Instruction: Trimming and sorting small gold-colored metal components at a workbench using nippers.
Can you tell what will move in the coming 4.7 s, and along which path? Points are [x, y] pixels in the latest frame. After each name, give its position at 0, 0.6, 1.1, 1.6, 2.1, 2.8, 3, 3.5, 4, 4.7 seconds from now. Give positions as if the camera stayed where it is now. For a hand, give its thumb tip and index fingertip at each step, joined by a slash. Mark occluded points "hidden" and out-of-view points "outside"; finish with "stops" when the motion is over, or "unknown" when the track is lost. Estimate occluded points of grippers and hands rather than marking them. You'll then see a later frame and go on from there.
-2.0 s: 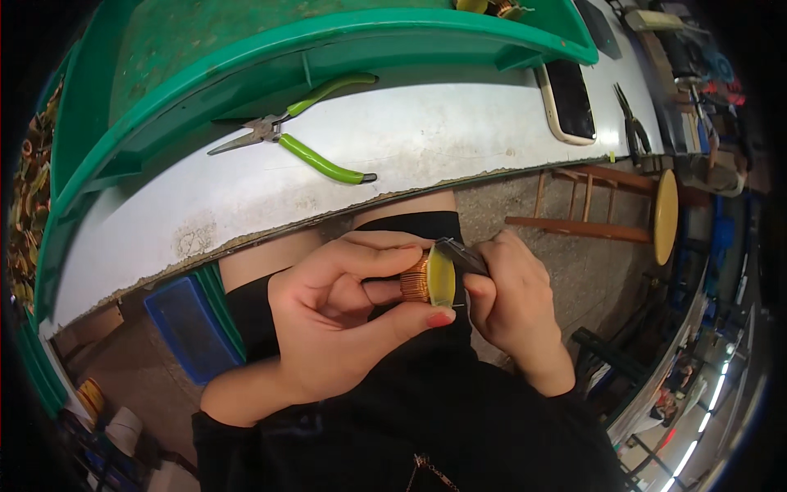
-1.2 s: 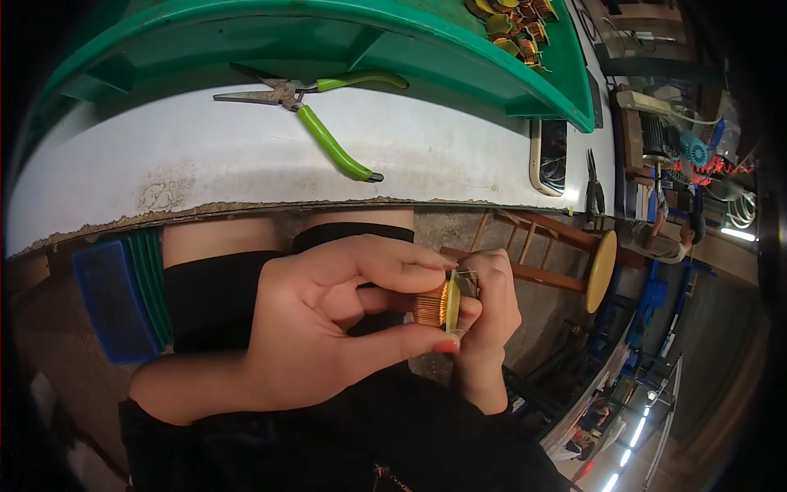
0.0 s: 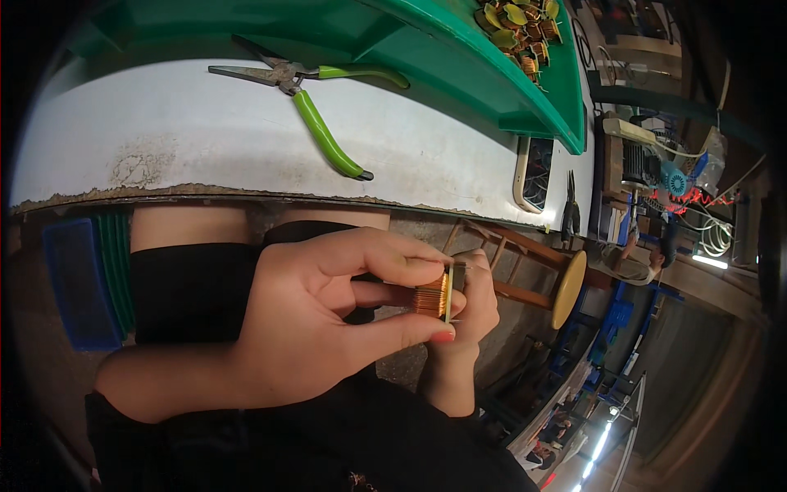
yellow-handled needle-nose pliers: [459, 278] [472, 312] [462, 341] [459, 336] [535, 309] [454, 250] [454, 252] [439, 255] [419, 252] [394, 264]
copper coil with yellow base: [435, 295] [440, 300] [440, 308] [440, 318] [453, 304] hidden hidden hidden hidden [398, 180]
left hand: [416, 345]/[427, 278] [422, 350]/[431, 285] [421, 357]/[432, 294] [423, 358]/[435, 311] [437, 359]/[447, 293] [511, 17]/[496, 8] [517, 49]/[515, 38] [515, 79]/[526, 54] unknown
right hand: [434, 278]/[440, 264] [464, 317]/[446, 288] [446, 335]/[432, 298] [438, 346]/[437, 308] [532, 331]/[480, 302] [452, 263]/[428, 265] [457, 263]/[430, 268] [444, 260]/[425, 264] [421, 273]/[409, 275] [398, 289]/[392, 284]

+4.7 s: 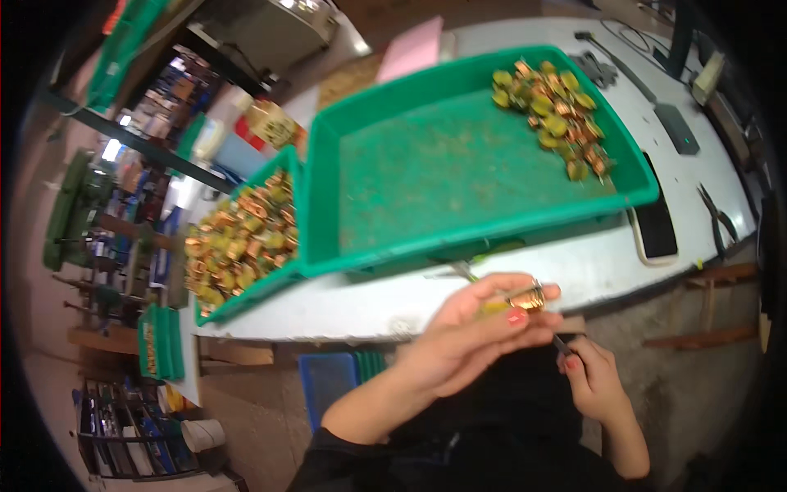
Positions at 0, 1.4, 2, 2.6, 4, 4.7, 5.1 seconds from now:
yellow-handled needle-nose pliers: [563, 348] [603, 357] [582, 359] [575, 361] [576, 359] [573, 358] [564, 353]
copper coil with yellow base: [494, 307] [509, 345] [505, 351] [505, 356] [514, 347] [518, 352] [518, 353]
copper coil with yellow base: [526, 299] [550, 342] [544, 358] [545, 366] [547, 349] [553, 357] [551, 356]
left hand: [519, 313]/[537, 279] [543, 377]/[544, 326] [538, 389]/[536, 340] [537, 398]/[540, 353] [530, 356]/[549, 331] [535, 357]/[558, 337] [542, 374]/[554, 331]
right hand: [568, 366]/[564, 363] [597, 373]/[581, 373] [574, 370]/[584, 360] [566, 371]/[580, 365] [569, 366]/[580, 355] [564, 365]/[575, 354] [561, 364]/[577, 352]

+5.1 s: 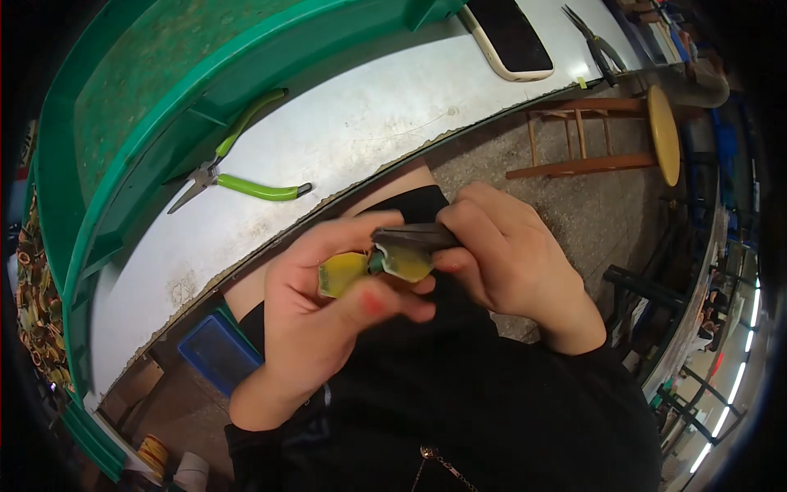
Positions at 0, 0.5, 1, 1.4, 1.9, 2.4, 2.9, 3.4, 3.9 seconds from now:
yellow-handled needle-nose pliers: [425, 237] [425, 238] [453, 250] [457, 253] [432, 268] [434, 271] [444, 235] [439, 245] [444, 238]
copper coil with yellow base: [343, 274] [349, 282] [338, 273] [336, 281] [348, 285] [351, 288] [377, 322] [377, 325] [343, 281]
copper coil with yellow base: [403, 258] [402, 257] [386, 245] [386, 254] [399, 259] [403, 263] [395, 273] [406, 279] [410, 269]
left hand: [400, 295]/[394, 213] [409, 292]/[386, 234] [399, 286]/[373, 218] [401, 301]/[372, 225] [419, 314]/[390, 231] [420, 312]/[398, 237] [359, 288]/[406, 243] [359, 276]/[425, 256] [412, 281]/[382, 207]
right hand: [427, 256]/[446, 230] [424, 253]/[447, 227] [450, 264]/[458, 241] [443, 268]/[457, 240] [432, 284]/[452, 242] [433, 279]/[461, 241] [464, 249]/[463, 240] [445, 259]/[453, 241] [444, 255]/[461, 239]

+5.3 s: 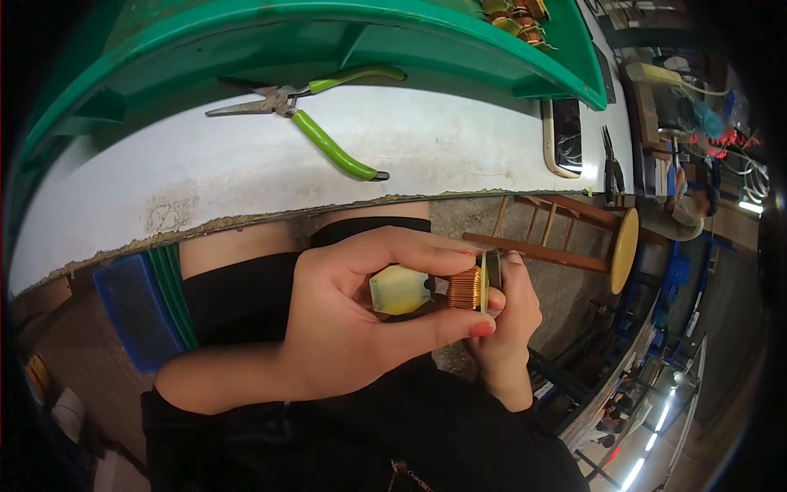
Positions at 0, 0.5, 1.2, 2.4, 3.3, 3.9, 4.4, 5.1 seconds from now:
yellow-handled needle-nose pliers: [493, 271] [511, 267] [527, 293] [505, 322] [510, 240] [468, 244] [478, 270] [483, 243]
right hand: [461, 280]/[473, 269] [485, 279]/[483, 267] [509, 299]/[485, 281] [475, 329]/[475, 295] [530, 255]/[477, 254] [462, 255]/[443, 255] [486, 274]/[463, 273] [489, 247]/[466, 247]

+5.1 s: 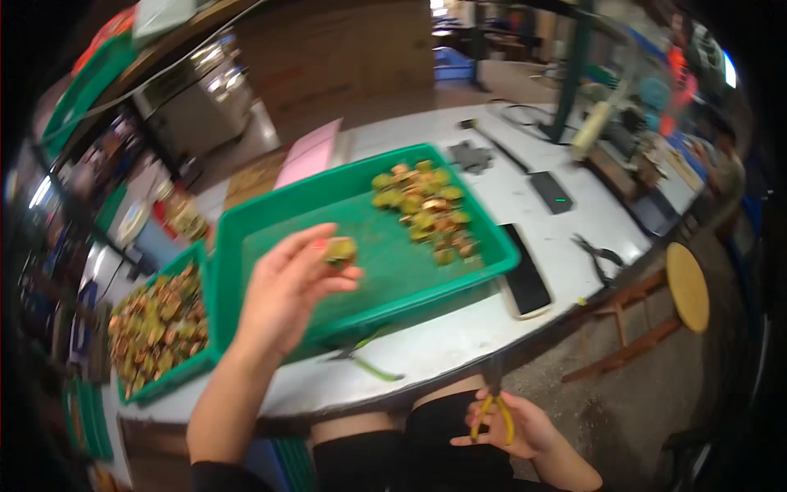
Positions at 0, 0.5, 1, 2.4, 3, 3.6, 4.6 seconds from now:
yellow-handled needle-nose pliers: [494, 391] [465, 412] [460, 412] [448, 420] [450, 410] [449, 413] [466, 385]
copper coil with yellow base: [339, 252] [401, 410] [394, 414] [410, 432] [416, 419] [410, 418] [423, 405]
left hand: [318, 247]/[330, 230] [397, 429]/[381, 380] [397, 433]/[385, 406] [408, 458]/[396, 423] [417, 443]/[403, 410] [385, 413]/[412, 399] [427, 424]/[419, 398]
right hand: [501, 392]/[481, 398] [467, 418]/[437, 414] [469, 417]/[439, 423] [437, 431]/[448, 418] [444, 420]/[458, 411] [444, 422]/[450, 411] [469, 397]/[466, 393]

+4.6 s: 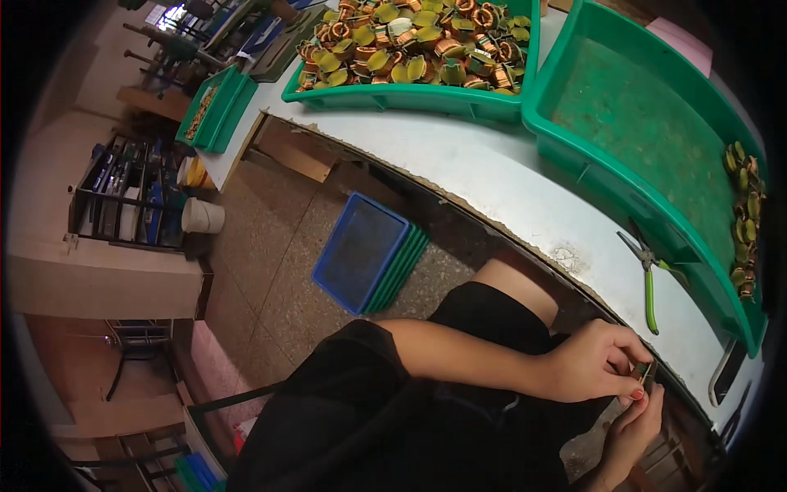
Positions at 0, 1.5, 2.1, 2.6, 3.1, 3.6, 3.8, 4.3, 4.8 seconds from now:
yellow-handled needle-nose pliers: [649, 381] [634, 410] [640, 416] [645, 410] [644, 408] [643, 408] [641, 406] [639, 406] [660, 410]
copper coil with yellow base: [642, 374] [635, 389] [640, 396] [638, 394] [638, 397] [636, 400] [639, 398] [636, 393] [644, 390]
left hand: [628, 394]/[644, 363] [612, 411]/[643, 374] [618, 416]/[650, 373] [643, 365]/[644, 388] [643, 371]/[640, 394] [643, 374]/[637, 397] [638, 391]/[643, 383] [611, 420]/[643, 380] [620, 417]/[647, 376]
right hand: [640, 394]/[639, 386] [625, 409]/[633, 403] [634, 415]/[638, 413] [639, 417]/[630, 422] [635, 416]/[629, 419] [634, 419]/[629, 419] [632, 418]/[628, 420] [626, 412]/[629, 413] [635, 411]/[636, 410]

